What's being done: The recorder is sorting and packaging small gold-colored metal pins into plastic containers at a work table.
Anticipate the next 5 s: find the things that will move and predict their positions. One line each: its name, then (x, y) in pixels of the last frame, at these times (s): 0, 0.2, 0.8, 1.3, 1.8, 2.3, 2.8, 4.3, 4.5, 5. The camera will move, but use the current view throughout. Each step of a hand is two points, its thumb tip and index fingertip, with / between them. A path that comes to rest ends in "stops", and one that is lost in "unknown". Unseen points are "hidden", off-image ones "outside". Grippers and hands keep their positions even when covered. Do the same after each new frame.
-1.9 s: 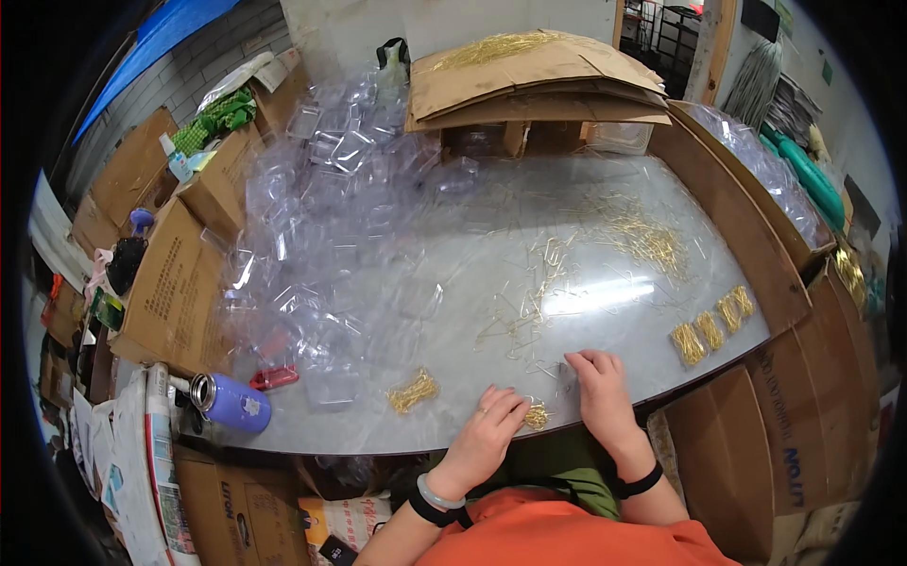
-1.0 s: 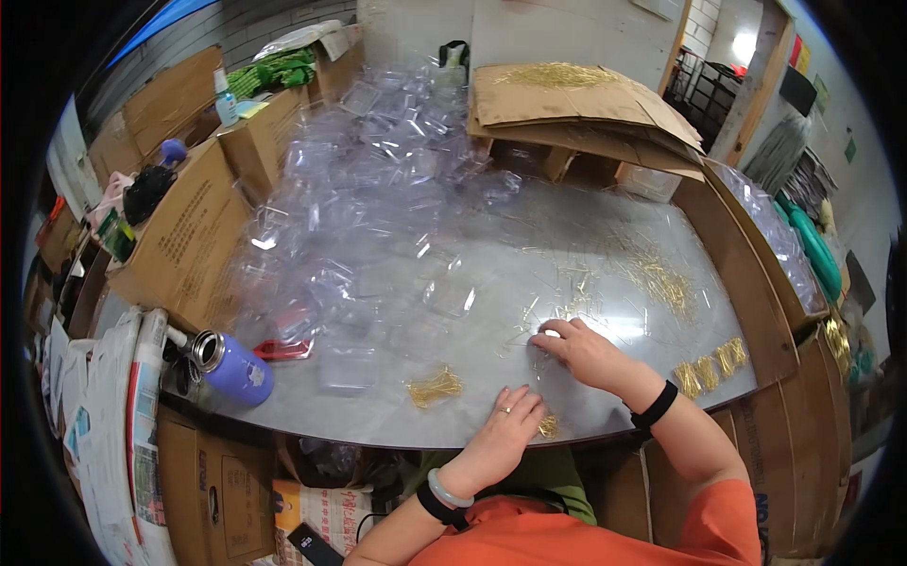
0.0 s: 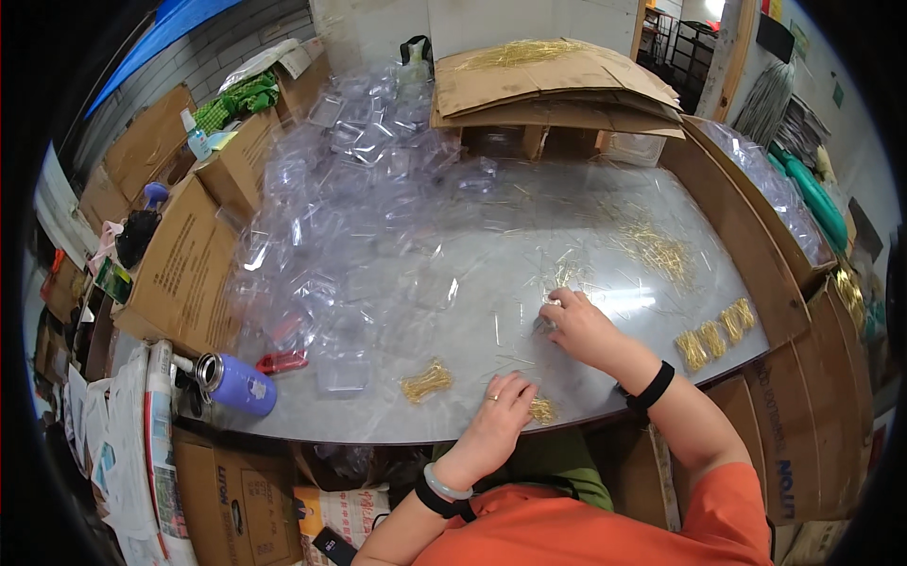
small bunch of gold pins: (540, 409) (540, 409) (540, 409) (540, 409) (540, 409) (540, 409) (547, 399) (526, 401) (520, 399) (521, 396)
left hand: (526, 418)/(534, 387) (526, 418)/(534, 390) (525, 420)/(534, 392) (522, 416)/(510, 369) (522, 415)/(516, 372) (521, 415)/(516, 375) (524, 415)/(535, 377) (507, 417)/(517, 370) (499, 419)/(498, 375) (493, 416)/(494, 395)
right hand: (556, 332)/(543, 314) (542, 341)/(542, 326) (524, 358)/(518, 353) (536, 350)/(531, 346) (540, 369)/(530, 360) (553, 336)/(552, 324) (555, 398)/(553, 389) (530, 413)/(521, 382) stops

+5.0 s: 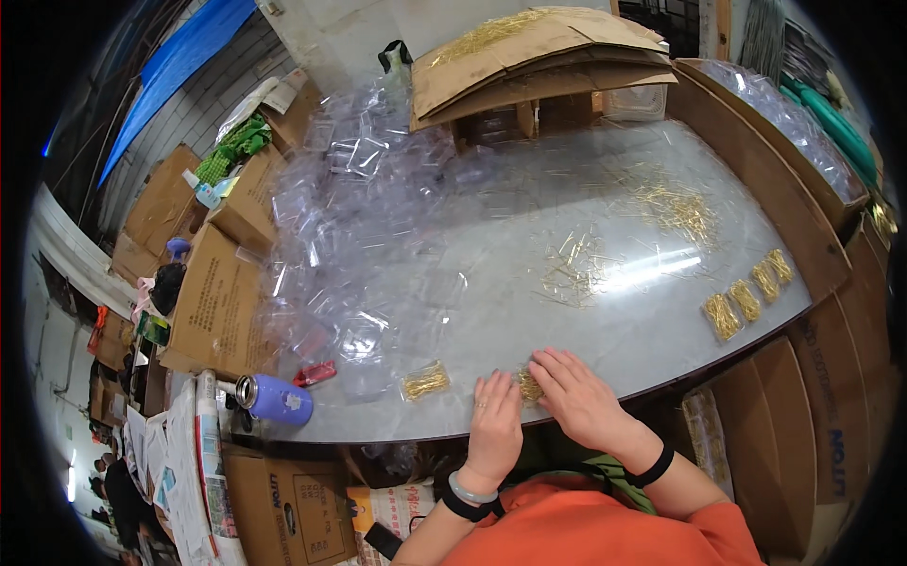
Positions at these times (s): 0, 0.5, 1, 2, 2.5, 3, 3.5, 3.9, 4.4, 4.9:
clear plastic container of gold pins: (424, 381) (424, 381) (424, 381) (446, 415) (514, 457) (501, 435) (510, 391) (532, 382) stops
small bunch of gold pins: (527, 385) (558, 379) (549, 380) (532, 383) (509, 419) (501, 425) hidden hidden hidden hidden
left hand: (514, 405)/(512, 385) (546, 404)/(545, 361) (531, 399)/(531, 357) (435, 434)/(441, 442) (499, 465)/(498, 475) (489, 436)/(489, 437) (509, 403)/(499, 374) (534, 405)/(516, 364) stops
right hand: (545, 400)/(536, 365) (574, 412)/(586, 360) (551, 397)/(544, 366) (565, 391)/(547, 367) (541, 429)/(524, 404) (531, 432)/(512, 409) (534, 395)/(522, 372) (554, 402)/(560, 361) (545, 391)/(544, 355) (547, 388)/(544, 368)

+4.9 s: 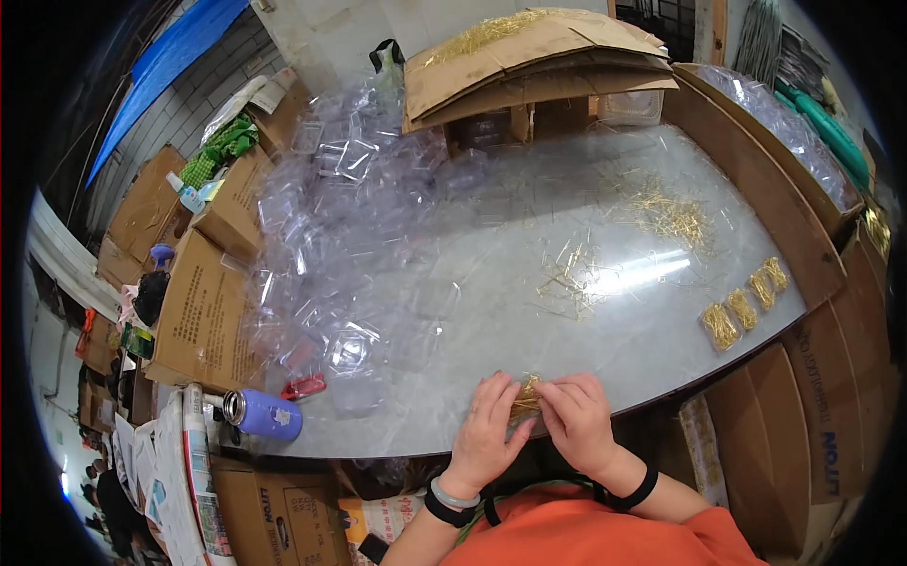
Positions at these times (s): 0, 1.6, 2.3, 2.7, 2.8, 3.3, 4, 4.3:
clear plastic container of gold pins: (526, 399) (508, 405) (518, 401) (526, 392) (514, 386) (469, 377) stops
left hand: (529, 421)/(514, 382) (519, 437)/(476, 365) (526, 435)/(499, 377) (525, 421)/(516, 382) (515, 416)/(502, 377) (516, 438)/(506, 419) (550, 407)/(536, 386) (544, 410)/(531, 389)
right hand: (544, 402)/(541, 382) (516, 430)/(512, 385) (535, 434)/(531, 375) (583, 335)/(578, 300) (581, 343)/(576, 309) (573, 392)/(579, 351) (573, 370)/(577, 353) (571, 384)/(569, 371)

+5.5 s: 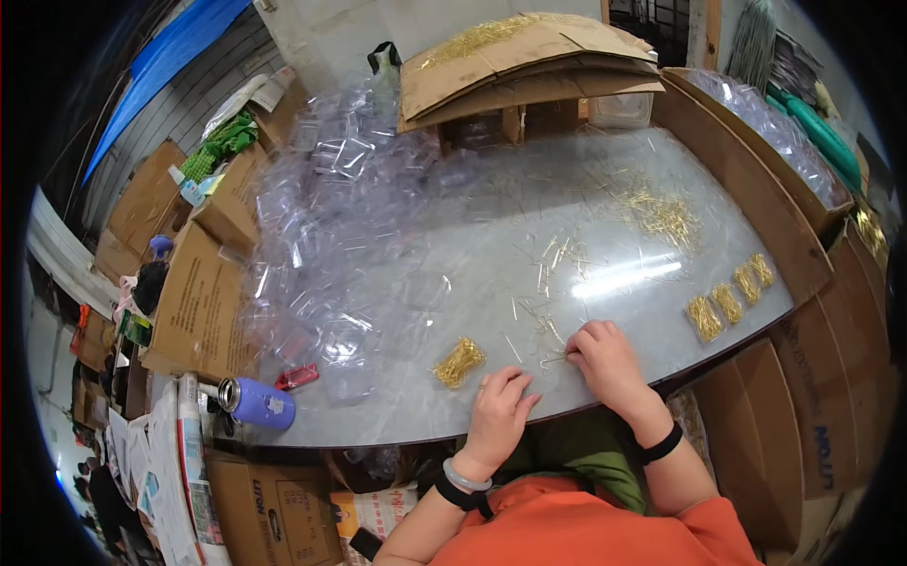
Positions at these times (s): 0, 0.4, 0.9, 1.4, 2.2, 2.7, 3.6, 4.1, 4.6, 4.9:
clear plastic container of gold pins: (458, 362) (458, 362) (458, 362) (458, 362) (458, 362) (458, 362) (458, 362) (491, 379) (501, 379) (503, 383)
a few loose gold pins: (554, 358) (551, 367) (546, 379) (541, 391) (541, 394) (537, 406) (530, 408) (547, 370) (514, 357) (513, 366)
left hand: (534, 397)/(528, 379) (540, 401)/(534, 383) (551, 404)/(533, 369) (540, 400)/(531, 376) (532, 399)/(532, 389) (526, 414)/(527, 404) (482, 402)/(482, 388) (489, 417)/(476, 398) (519, 404)/(480, 356) (518, 401)/(493, 343)
right hand: (572, 359)/(572, 347) (599, 343)/(589, 326) (567, 376)/(568, 360) (561, 388)/(557, 368) (555, 409)/(548, 382) (553, 426)/(548, 403) (554, 418)/(549, 411) (561, 383)/(565, 377) (527, 370)/(530, 364) (526, 380)/(525, 375)

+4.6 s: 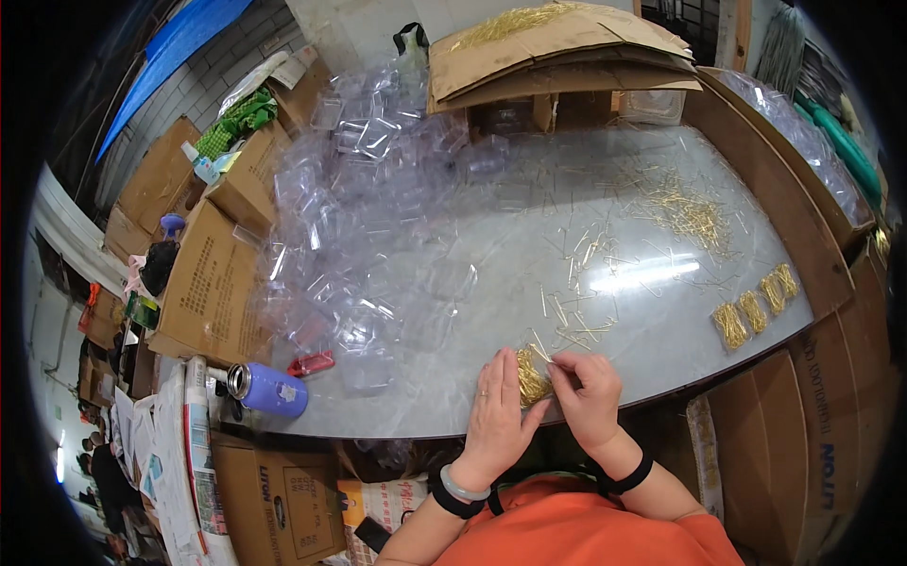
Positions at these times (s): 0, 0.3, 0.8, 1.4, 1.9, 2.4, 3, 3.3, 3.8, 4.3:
clear plastic container of gold pins: (527, 376) (528, 380) (534, 382) (538, 388) (533, 386) (536, 385) (581, 384) (679, 347) (685, 341) (685, 341)
left hand: (543, 403)/(507, 351) (541, 399)/(520, 338) (548, 401)/(528, 344) (555, 405)/(526, 354) (551, 419)/(520, 352) (551, 413)/(521, 357) (580, 424)/(557, 358) (581, 417)/(562, 355) (557, 403)/(536, 346) (560, 404)/(543, 350)
right hand: (554, 368)/(557, 361) (552, 378)/(552, 373) (557, 394)/(558, 372) (566, 409)/(573, 374) (549, 399)/(554, 369) (565, 381)/(566, 356) (622, 374)/(626, 355) (709, 346)/(716, 340) (728, 353)/(723, 356) (717, 343)/(710, 352)

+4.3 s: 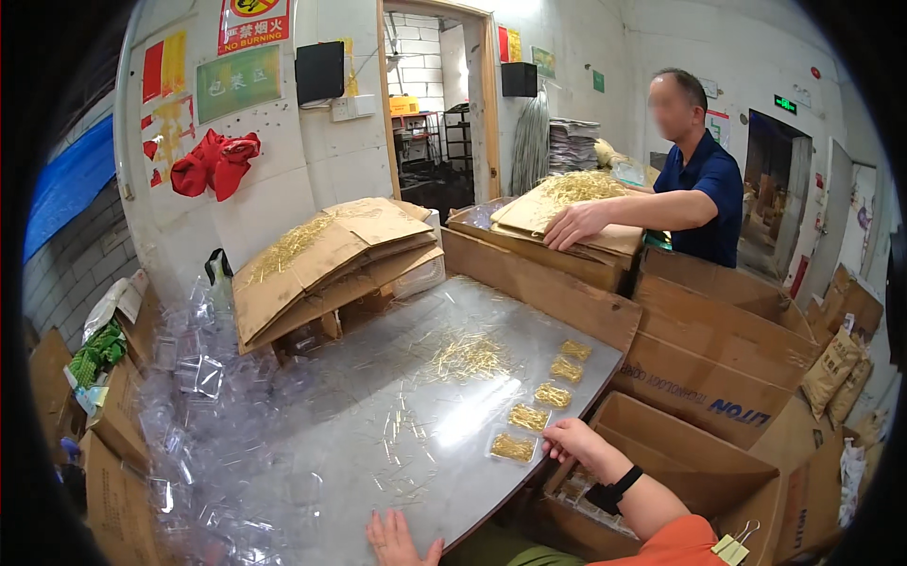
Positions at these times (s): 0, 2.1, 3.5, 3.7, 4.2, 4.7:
clear plastic container of gold pins: (512, 447) (509, 449) (571, 454) (635, 461) (656, 517) (651, 534)
clear plastic container of gold pins: (529, 417) (529, 421) (572, 424) (636, 437) (659, 507) (654, 527)
left hand: (439, 544)/(398, 513) (439, 546)/(408, 521) (414, 546)/(389, 519) (405, 543)/(382, 516) (406, 537)/(377, 513) (357, 540)/(337, 519)
right hand: (543, 432)/(542, 441) (536, 435)/(534, 449) (587, 442)/(587, 452) (646, 457)/(646, 466) (662, 522)/(662, 527) (656, 539)/(656, 544)

